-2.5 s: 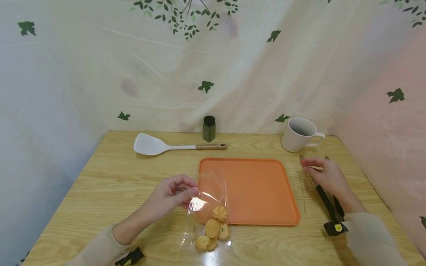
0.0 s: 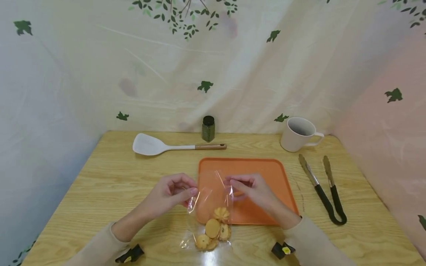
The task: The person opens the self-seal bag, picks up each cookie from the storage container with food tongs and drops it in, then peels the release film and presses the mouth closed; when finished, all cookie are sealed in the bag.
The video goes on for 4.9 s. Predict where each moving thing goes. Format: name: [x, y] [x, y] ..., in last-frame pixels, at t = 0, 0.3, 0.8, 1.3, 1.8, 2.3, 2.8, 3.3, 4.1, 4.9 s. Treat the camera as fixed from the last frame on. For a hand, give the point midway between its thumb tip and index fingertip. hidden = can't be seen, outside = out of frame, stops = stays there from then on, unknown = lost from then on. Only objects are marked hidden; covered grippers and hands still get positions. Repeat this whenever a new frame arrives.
clear self-seal bag of cookies: [210, 213] [211, 212] [211, 211] [212, 211] [213, 211] [215, 213] [226, 214] stops
left hand: [197, 191] [195, 190] [204, 185] [212, 182] [209, 178] [208, 180] [211, 185] [208, 173] [218, 178] [211, 188]
right hand: [228, 180] [231, 180] [232, 186] [221, 188] [226, 184] [235, 186] [241, 186] [239, 185] [241, 186] [243, 186]

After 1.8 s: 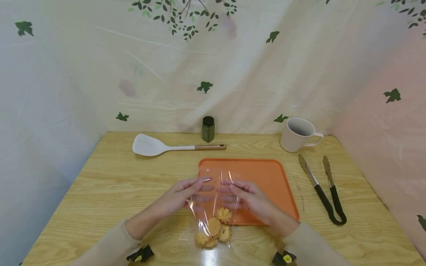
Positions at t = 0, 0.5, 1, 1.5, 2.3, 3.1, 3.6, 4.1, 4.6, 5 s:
clear self-seal bag of cookies: [213, 211] [215, 213] [226, 214] stops
left hand: [209, 179] [208, 181] [211, 185] [208, 173] [218, 179] [211, 189] [222, 181] [223, 188] [219, 187] [214, 187]
right hand: [226, 185] [234, 186] [241, 187] [239, 185] [241, 186] [243, 186] [244, 189] [245, 190] [247, 190] [249, 192]

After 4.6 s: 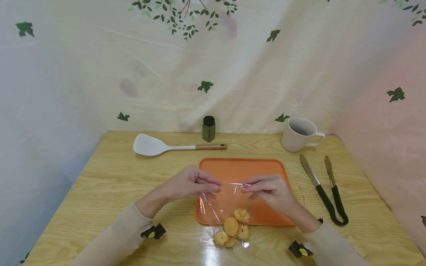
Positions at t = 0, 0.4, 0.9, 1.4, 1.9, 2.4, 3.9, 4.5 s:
left hand: [219, 187] [215, 187] [209, 189] [213, 193] [213, 192] [211, 187] [201, 195] [209, 228]
right hand: [247, 190] [249, 192] [256, 184] [223, 193] [225, 196] [234, 192] [246, 188] [242, 215]

